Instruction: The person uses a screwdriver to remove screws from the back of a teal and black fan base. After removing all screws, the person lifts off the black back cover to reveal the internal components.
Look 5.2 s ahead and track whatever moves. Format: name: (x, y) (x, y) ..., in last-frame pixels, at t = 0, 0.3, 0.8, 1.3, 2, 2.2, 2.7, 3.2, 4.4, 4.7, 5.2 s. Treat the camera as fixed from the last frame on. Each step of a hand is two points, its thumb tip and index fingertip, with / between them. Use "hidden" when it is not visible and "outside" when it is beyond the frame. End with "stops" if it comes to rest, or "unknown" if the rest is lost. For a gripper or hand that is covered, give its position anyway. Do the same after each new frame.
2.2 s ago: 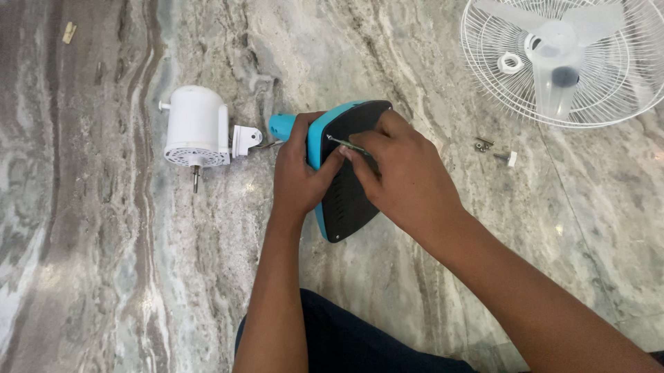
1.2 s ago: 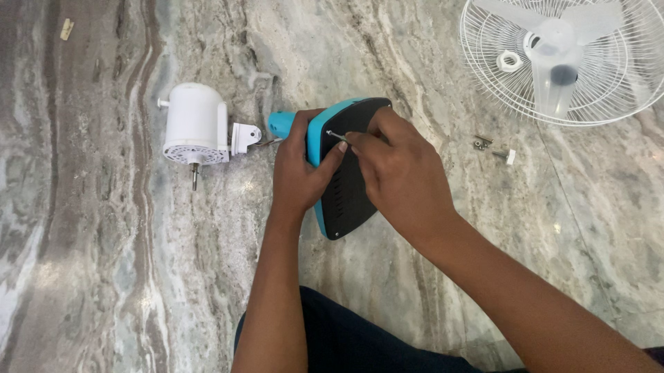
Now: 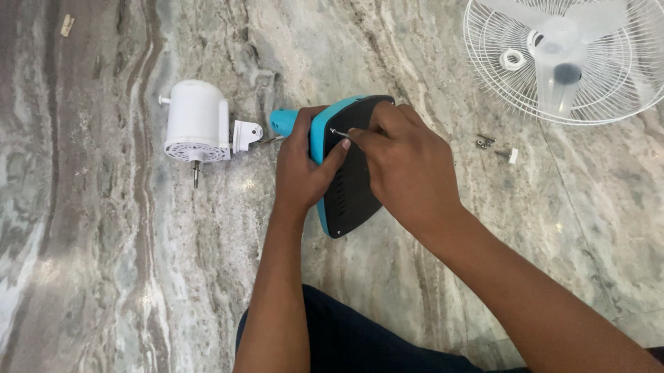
green screwdriver: (348, 136) (354, 140) (359, 147) (384, 159) (381, 159) (379, 159) (375, 157) (358, 153) (364, 161) stops
small silver screw: (333, 130) (332, 129) (333, 130) (331, 134) (328, 139) stops
left hand: (348, 140)/(331, 113) (347, 142)/(330, 112) (348, 144)/(331, 116) (333, 143)/(329, 96) (322, 128)/(328, 115) stops
right hand: (368, 147)/(351, 135) (351, 148)/(357, 142) (352, 153)/(351, 141) (375, 165)/(382, 150) (387, 160)/(379, 151) (384, 160)/(377, 151) (379, 164)/(373, 148) (367, 153)/(370, 148) (357, 161)/(355, 155) stops

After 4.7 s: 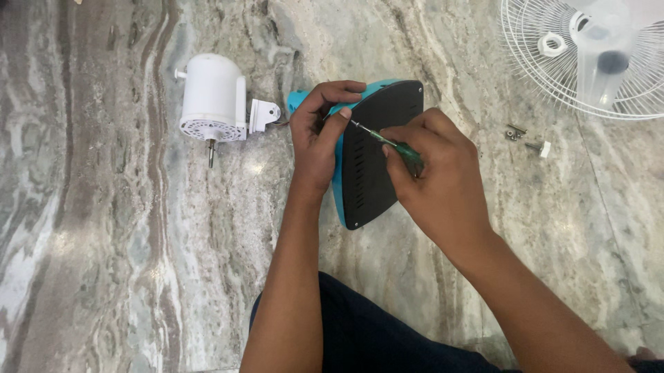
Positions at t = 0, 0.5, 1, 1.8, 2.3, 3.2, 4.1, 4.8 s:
teal and black fan base: (371, 150) (372, 150) (372, 151) (372, 150) (376, 151) (376, 149) (408, 202) (395, 202)
green screwdriver: (392, 144) (393, 143) (397, 144) (379, 120) (453, 134) (498, 159) (484, 134) (493, 149)
small silver screw: (354, 122) (355, 120) (355, 123) (354, 122) (423, 134) (472, 163) hidden hidden
white fan motor: (214, 97) (214, 97) (214, 97) (214, 97) (214, 97) (218, 88) (286, 71) (252, 113)
left hand: (348, 112)/(356, 99) (348, 112)/(357, 100) (348, 112)/(357, 99) (346, 113)/(355, 101) (350, 113)/(358, 103) (331, 123)/(345, 101) (413, 154)/(370, 151) (412, 184)/(365, 155)
right hand: (386, 148)/(383, 133) (388, 147)/(384, 133) (393, 145)/(393, 134) (358, 129)/(361, 124) (428, 142)/(430, 139) (476, 160)/(481, 154) (496, 139)/(488, 114) (513, 153)/(487, 144)

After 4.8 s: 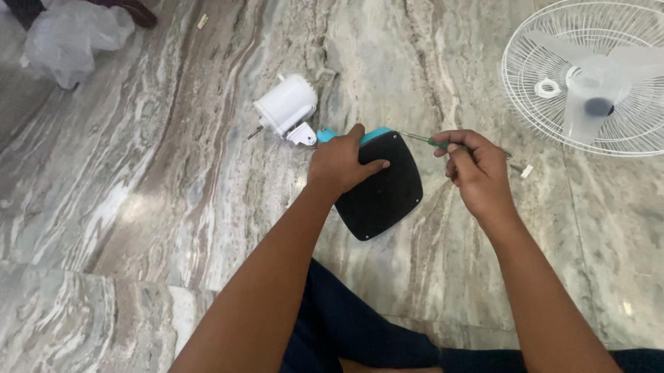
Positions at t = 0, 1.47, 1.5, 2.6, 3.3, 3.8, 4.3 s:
green screwdriver: (438, 143) (432, 147) (432, 147) (429, 148) (416, 147) (416, 149) (410, 151)
right hand: (451, 146)/(434, 139) (440, 147)/(438, 141) (440, 147)/(438, 142) (435, 149)/(433, 144) (424, 161)/(424, 152) (429, 164)/(423, 152) (418, 167)/(413, 159)

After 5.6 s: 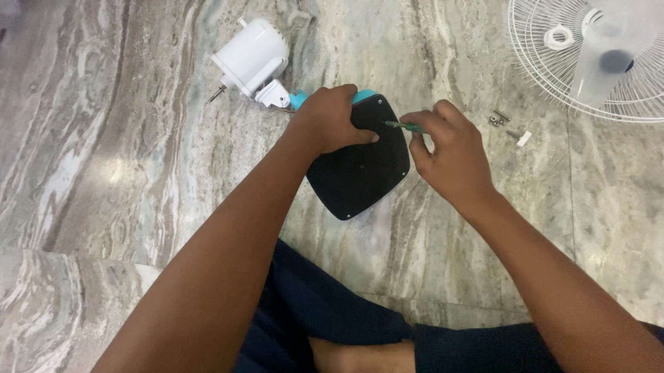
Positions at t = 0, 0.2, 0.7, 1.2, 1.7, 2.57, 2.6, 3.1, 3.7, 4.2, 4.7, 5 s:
green screwdriver: (410, 126) (412, 127) (416, 128) (419, 115) (417, 117) (412, 119) (413, 119) (408, 121) (417, 119) (408, 116) (399, 113) (396, 112)
right hand: (419, 137)/(403, 122) (412, 137)/(407, 126) (411, 135)/(412, 132) (416, 120)/(419, 121) (413, 119)/(415, 121) (409, 124)/(412, 117) (410, 124)/(412, 117) (406, 124)/(410, 117) (415, 118)/(413, 117) (409, 125)/(408, 112) (421, 133)/(407, 112) (416, 133)/(402, 113)

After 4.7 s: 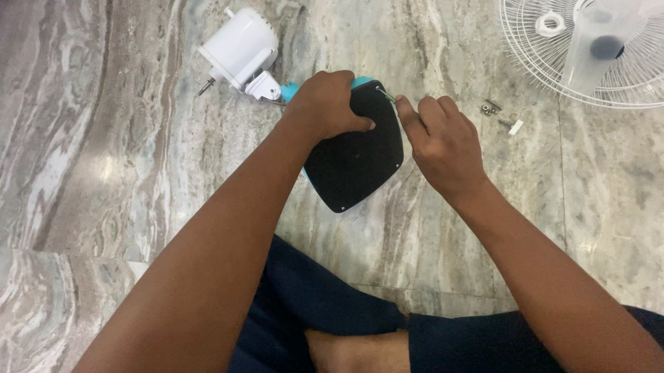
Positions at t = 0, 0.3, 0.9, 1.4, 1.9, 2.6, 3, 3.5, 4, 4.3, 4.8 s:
green screwdriver: (393, 99) (390, 98) (402, 95) (411, 95) (398, 95) (401, 107) (393, 97) (412, 105) (408, 100) (401, 101) (409, 96)
left hand: (367, 131)/(346, 95) (367, 131)/(345, 96) (367, 132)/(344, 99) (367, 130)/(345, 97) (366, 130)/(343, 100) (366, 131)/(343, 98) (366, 131)/(342, 103) (367, 131)/(345, 86) (367, 119)/(371, 81) (367, 114)/(369, 80) (366, 113)/(367, 78)
right hand: (417, 119)/(402, 97) (411, 119)/(397, 98) (404, 103)/(403, 95) (413, 101)/(405, 91) (405, 105)/(403, 99) (397, 104)/(394, 103) (406, 112)/(399, 96) (412, 116)/(415, 101) (409, 110)/(400, 96) (402, 109)/(397, 99) (404, 101)/(409, 104)

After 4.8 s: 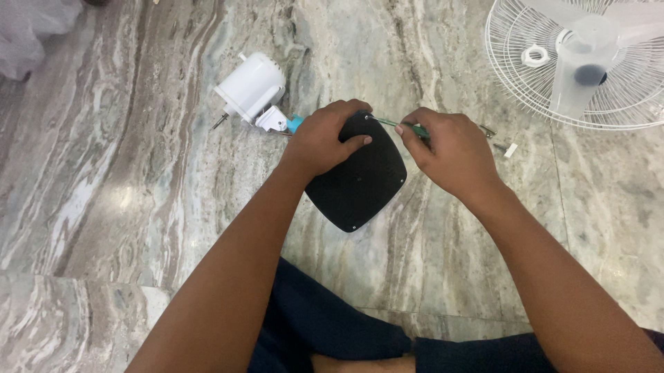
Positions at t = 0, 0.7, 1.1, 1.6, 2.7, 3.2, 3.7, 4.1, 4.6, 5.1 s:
green screwdriver: (406, 126) (397, 127) (396, 129) (391, 124) (391, 127) (395, 127) (397, 130) (395, 132) (390, 132) (398, 134)
right hand: (400, 131)/(406, 133) (398, 127)/(404, 136) (395, 132)/(399, 135) (397, 131)/(399, 121) (405, 136)/(393, 126) (398, 128)/(399, 131) (395, 126)/(398, 131) (391, 131)/(391, 127) stops

